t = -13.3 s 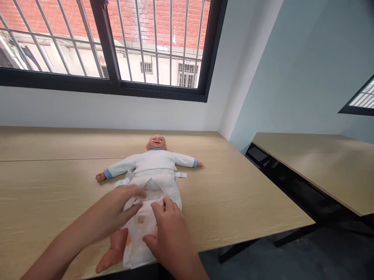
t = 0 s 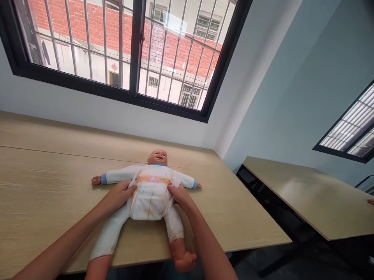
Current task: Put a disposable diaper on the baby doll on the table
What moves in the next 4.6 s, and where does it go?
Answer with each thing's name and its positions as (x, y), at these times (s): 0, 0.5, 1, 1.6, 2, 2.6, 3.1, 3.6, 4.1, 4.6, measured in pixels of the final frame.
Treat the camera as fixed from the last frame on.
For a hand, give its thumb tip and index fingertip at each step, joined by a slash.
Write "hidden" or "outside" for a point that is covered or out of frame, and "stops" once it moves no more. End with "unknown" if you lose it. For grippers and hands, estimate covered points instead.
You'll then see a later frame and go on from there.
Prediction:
white disposable diaper: (150, 196) (147, 199) (148, 200) (145, 199) (144, 198) (145, 199) (143, 200) (144, 201) stops
left hand: (140, 185)/(143, 188) (161, 188)/(163, 195) (171, 191)/(170, 189) (173, 196)/(172, 191) (171, 194)/(171, 189) (170, 184)/(177, 183) (172, 188)/(173, 191) (172, 188)/(173, 190) (170, 186)/(172, 190) unknown

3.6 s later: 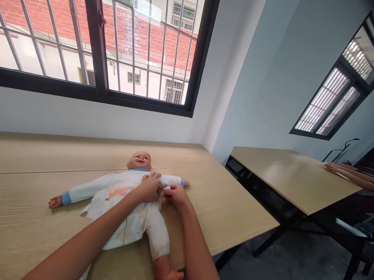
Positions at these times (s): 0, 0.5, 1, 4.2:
right hand: (162, 190)/(167, 191) (159, 189)/(162, 191) (151, 190)/(156, 191) (114, 187)/(114, 188)

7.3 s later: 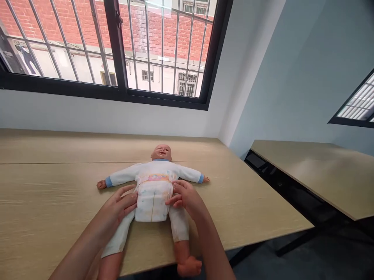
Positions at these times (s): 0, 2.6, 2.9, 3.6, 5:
white disposable diaper: (153, 198) (151, 208) stops
left hand: (139, 192)/(137, 185) (125, 223)/(127, 211) unknown
right hand: (173, 183)/(172, 183) (180, 231)/(184, 236) (184, 224)/(186, 232) (182, 222)/(184, 231) (177, 199)/(177, 207)

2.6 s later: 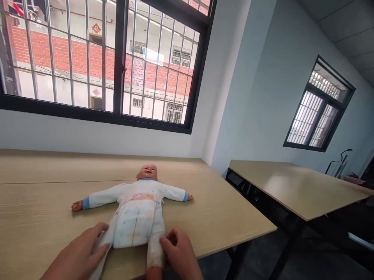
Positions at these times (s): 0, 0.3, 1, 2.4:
right hand: (164, 239)/(167, 243) (168, 232)/(169, 239) (166, 229)/(168, 239) (162, 208)/(162, 216)

